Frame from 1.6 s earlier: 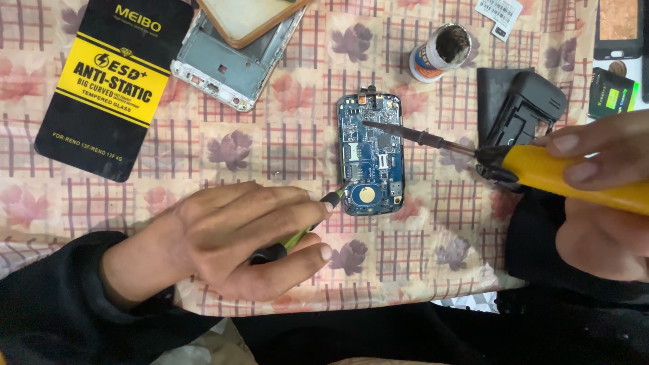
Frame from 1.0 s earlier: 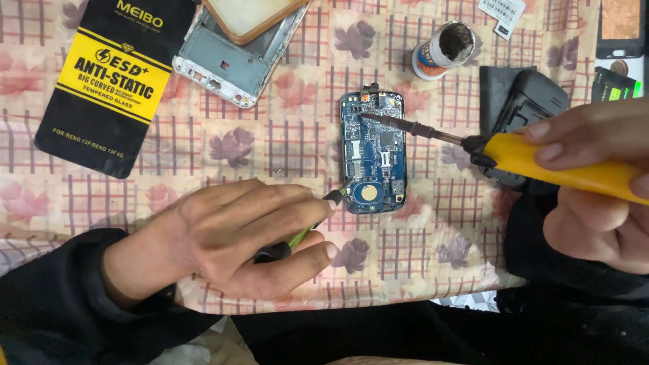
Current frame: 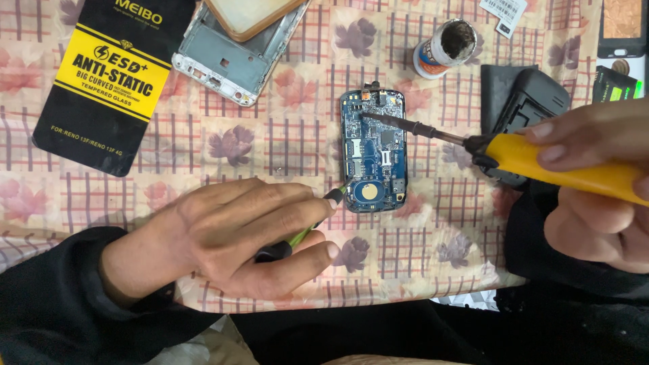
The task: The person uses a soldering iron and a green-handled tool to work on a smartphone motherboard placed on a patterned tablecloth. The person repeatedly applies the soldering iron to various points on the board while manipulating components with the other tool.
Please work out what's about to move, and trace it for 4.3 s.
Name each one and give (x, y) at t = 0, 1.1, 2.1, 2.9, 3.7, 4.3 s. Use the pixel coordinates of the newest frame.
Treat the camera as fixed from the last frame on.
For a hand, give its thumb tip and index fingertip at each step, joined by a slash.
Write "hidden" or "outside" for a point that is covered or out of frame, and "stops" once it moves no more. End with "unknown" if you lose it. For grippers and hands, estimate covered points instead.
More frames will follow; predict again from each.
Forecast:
yellow-handled soldering iron: (511, 154) (507, 153) (512, 158) (513, 163) stops
right hand: (547, 183)/(587, 171) (553, 183)/(600, 160) (544, 193)/(609, 181) (568, 178)/(594, 166) (547, 186)/(575, 186) (556, 174)/(558, 181)

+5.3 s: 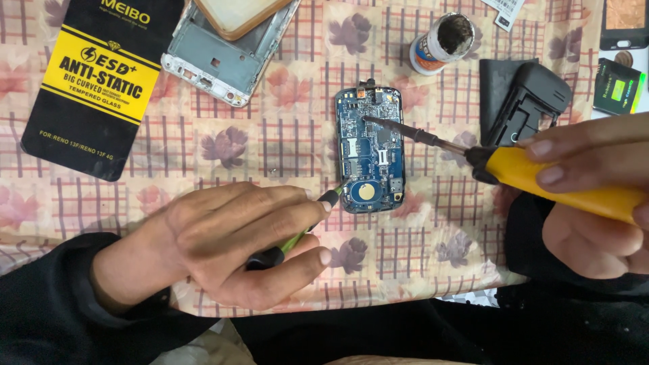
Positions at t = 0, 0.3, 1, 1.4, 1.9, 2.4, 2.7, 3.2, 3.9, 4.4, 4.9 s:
right hand: (578, 177)/(578, 188) (578, 173)/(584, 186) (559, 167)/(567, 192) (551, 187)/(589, 178) (566, 188)/(614, 174) (557, 166)/(566, 184) (562, 171)/(572, 195) (553, 173)/(569, 197) (542, 198)/(594, 189) (531, 202)/(612, 199) (533, 201)/(612, 196)

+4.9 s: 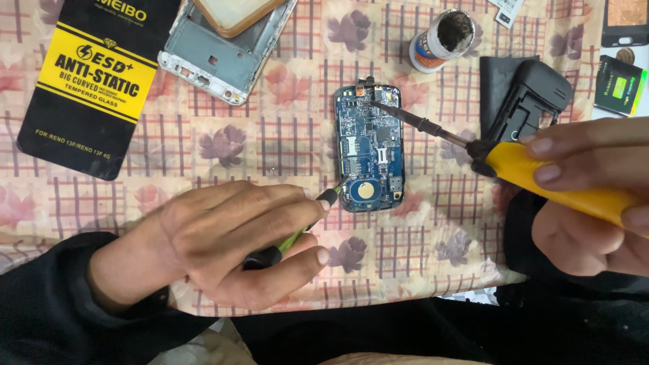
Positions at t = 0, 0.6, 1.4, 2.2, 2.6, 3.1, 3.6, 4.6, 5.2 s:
yellow-handled soldering iron: (511, 163) (511, 161) (517, 161) (528, 193) (549, 230) (526, 239) (525, 245) (520, 255) (524, 239)
left hand: (322, 230)/(318, 242) (322, 225)/(317, 240) (320, 227)/(318, 238) (319, 229)/(313, 238) (318, 236)/(309, 231) (310, 234)/(311, 233) (320, 236)/(311, 236) (319, 233)/(312, 237) (320, 226)/(313, 233)
right hand: (536, 199)/(619, 195) (535, 199)/(605, 189) (565, 194)/(596, 195) (596, 260)/(566, 232) (619, 305)/(588, 272) outside/(581, 274) (540, 286)/(574, 298) (540, 298)/(566, 286) (557, 267)/(570, 263)

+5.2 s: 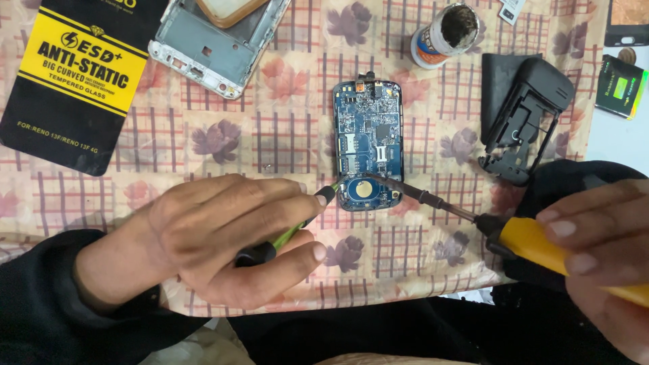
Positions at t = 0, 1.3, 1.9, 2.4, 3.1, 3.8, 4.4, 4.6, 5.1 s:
yellow-handled soldering iron: (524, 240) (522, 242) (519, 255) (513, 252) (513, 253) (519, 258) (512, 258) stops
left hand: (320, 227)/(315, 236) (318, 226)/(320, 247) (322, 245)/(319, 247) (325, 236)/(319, 245) stops
right hand: (556, 269)/(572, 266) (576, 268)/(570, 264) (537, 287)/(569, 282) (529, 287)/(562, 275) (534, 275)/(559, 276) (534, 296)/(571, 286) (538, 309)/(563, 273) (532, 304)/(557, 290) (531, 310)/(559, 287)

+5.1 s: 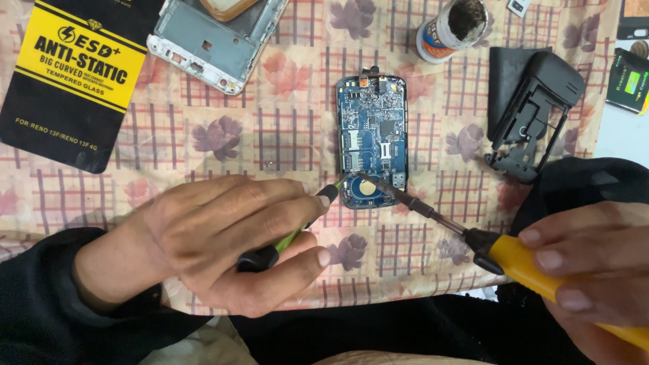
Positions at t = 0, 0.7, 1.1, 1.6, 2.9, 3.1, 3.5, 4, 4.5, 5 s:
yellow-handled soldering iron: (514, 260) (500, 266) (498, 266) (496, 273) (498, 265) (492, 270) (490, 272) (498, 260) stops
right hand: (537, 310)/(568, 288) (538, 339)/(561, 308) (549, 337)/(551, 302) (521, 327)/(527, 305) (543, 341)/(545, 304) (522, 326)/(527, 302) (513, 341)/(528, 313) (537, 314)/(548, 312) (517, 311)/(549, 306) (518, 304)/(553, 303)

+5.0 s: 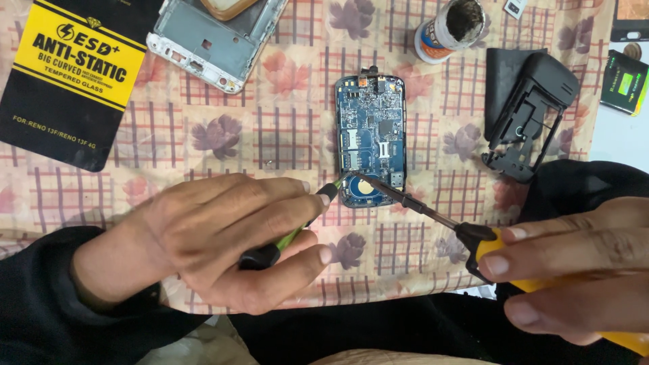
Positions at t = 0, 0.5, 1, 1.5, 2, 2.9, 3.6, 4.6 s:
yellow-handled soldering iron: (497, 259) (503, 264) (502, 264) (501, 265) (496, 268) outside outside outside
green and black hand tool: (287, 240) (286, 240) (286, 240) (288, 240) (287, 241) (279, 251) (280, 263) (278, 259)
left hand: (326, 230)/(321, 247) (326, 232)/(323, 246) (326, 232)/(320, 247) (325, 234)/(324, 249) (325, 234)/(321, 248) (313, 235)/(310, 251) (299, 266)/(303, 267) (303, 259)/(302, 261)
right hand: (517, 303)/(552, 302) (536, 328)/(544, 310) (528, 325)/(540, 304) (538, 331)/(542, 315) (528, 346)/(536, 319) (593, 233)/(601, 228) outside outside

